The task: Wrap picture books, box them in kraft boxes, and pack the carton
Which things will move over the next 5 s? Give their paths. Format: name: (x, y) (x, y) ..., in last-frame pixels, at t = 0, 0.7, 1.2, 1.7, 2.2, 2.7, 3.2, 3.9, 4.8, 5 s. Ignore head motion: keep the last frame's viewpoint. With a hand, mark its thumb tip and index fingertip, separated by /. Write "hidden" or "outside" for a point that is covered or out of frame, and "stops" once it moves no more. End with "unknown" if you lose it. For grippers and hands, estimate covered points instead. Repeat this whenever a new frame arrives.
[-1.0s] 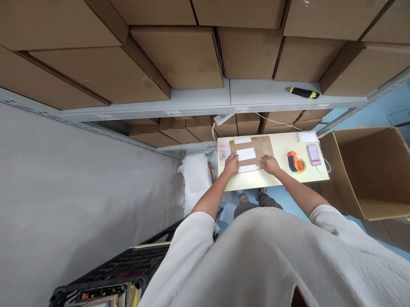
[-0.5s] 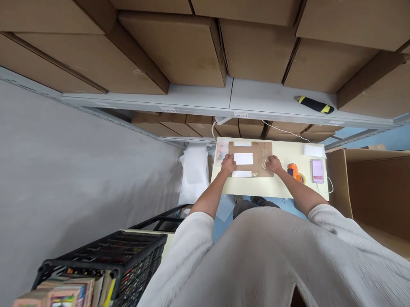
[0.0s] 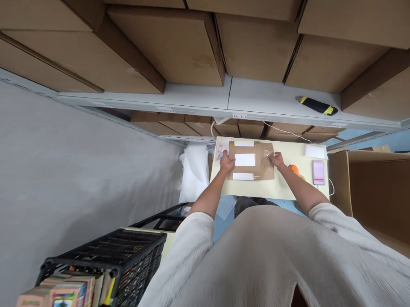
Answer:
small kraft box with white labels: (251, 160) (258, 159) (261, 162) (262, 159) (260, 160) (259, 161) (259, 161) (260, 160) (261, 162) (260, 168)
left hand: (235, 160)/(229, 151) (241, 159)/(240, 152) (245, 162)/(243, 150) (243, 159)/(243, 153) (244, 161)/(240, 155) (244, 161)/(246, 160) (246, 155)/(237, 142) (245, 158)/(246, 150) (246, 160)/(248, 153) (245, 163)/(247, 156)
right hand: (269, 157)/(273, 154) (284, 158)/(285, 152) (285, 158)/(282, 153) unknown

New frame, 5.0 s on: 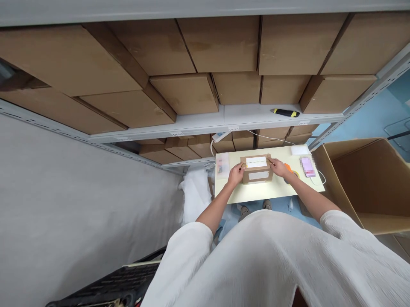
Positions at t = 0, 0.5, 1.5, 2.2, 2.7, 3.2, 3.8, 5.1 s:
orange and blue tape dispenser: (290, 172) (290, 172) (290, 171) (283, 155) (266, 154) (271, 155) (275, 156) (257, 159)
left hand: (244, 167)/(244, 161) (244, 171)/(245, 163) (258, 177)/(260, 166) (256, 177)/(260, 166) (250, 173)/(254, 165) (247, 170)/(250, 166) (261, 154)/(258, 152) (233, 162)/(226, 159)
right hand: (270, 164)/(266, 157) (269, 167)/(267, 159) (284, 178)/(286, 177) (288, 157)/(286, 158) (272, 154)/(272, 152) (272, 164)/(279, 156) (277, 164)/(281, 157) (266, 165)/(267, 156)

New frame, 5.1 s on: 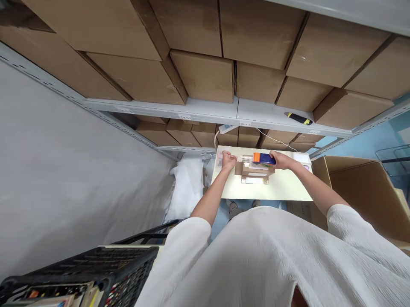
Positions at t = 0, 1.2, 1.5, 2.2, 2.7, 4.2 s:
orange and blue tape dispenser: (264, 159) (260, 159) (260, 159) (266, 160) (295, 163) (279, 164)
left hand: (236, 159)/(230, 154) (241, 164)/(238, 159) (241, 163)/(241, 157) (249, 168)/(247, 155) (247, 168)/(248, 155) (250, 169)/(250, 155)
right hand: (269, 168)/(272, 159) (268, 165)/(267, 159) (267, 165)/(267, 157) (274, 166)/(272, 160) (304, 168)/(300, 163) (280, 166)/(279, 161)

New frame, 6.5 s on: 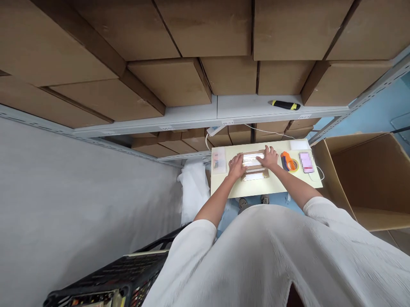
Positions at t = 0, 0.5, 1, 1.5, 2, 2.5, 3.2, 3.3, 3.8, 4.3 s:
small kraft box with white labels: (254, 164) (253, 164) (252, 151) (254, 162) (253, 157) (253, 159) stops
left hand: (246, 167)/(244, 154) (247, 165)/(239, 151) (241, 157)/(234, 147) (242, 165)/(233, 156) (238, 155)/(231, 151) (235, 159)/(233, 154) (244, 170)/(243, 160) (244, 173)/(243, 160) (243, 173)/(244, 161) (216, 164)/(214, 161)
right hand: (256, 156)/(264, 146) (265, 153)/(266, 151) (270, 150)/(271, 148) (269, 158)/(271, 155) (273, 150)/(271, 149) unknown

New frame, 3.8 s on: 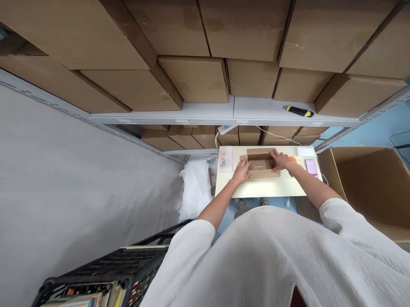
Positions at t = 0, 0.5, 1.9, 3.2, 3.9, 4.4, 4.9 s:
picture book wrapped in white foam: (225, 159) (226, 159) (234, 142) (264, 164) hidden hidden hidden
left hand: (250, 173)/(252, 162) (224, 162)/(221, 159) (234, 151)/(232, 148) (256, 175)/(251, 159) (252, 162)/(252, 146) (250, 167)/(257, 160) (254, 169)/(257, 160)
right hand: (270, 172)/(268, 153) (271, 172)/(269, 153) (271, 172)/(268, 153) (280, 158)/(278, 154) (278, 161)/(278, 154) (284, 164)/(284, 161) (288, 172)/(290, 168)

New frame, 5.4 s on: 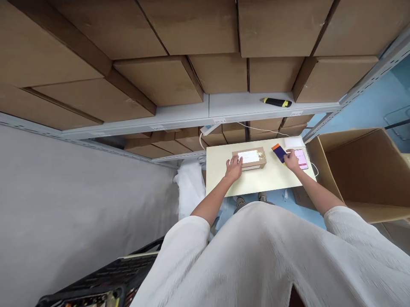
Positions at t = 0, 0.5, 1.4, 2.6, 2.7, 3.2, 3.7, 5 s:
orange and blue tape dispenser: (280, 153) (252, 149) (258, 149) (257, 150) (257, 150) (252, 152) (252, 149) (250, 153)
left hand: (240, 167)/(243, 157) (240, 166)/(244, 157) (240, 166)/(243, 158) (245, 153)/(240, 147) (244, 153)/(239, 147) (240, 153)/(232, 149) (227, 154)/(220, 149) (234, 162)/(231, 158)
right hand: (284, 156)/(285, 152) (260, 149)/(258, 145) (262, 158)/(267, 149) (262, 157)/(263, 148) (262, 157)/(262, 148) (261, 159)/(257, 152) (262, 155)/(257, 149) (257, 154)/(251, 150)

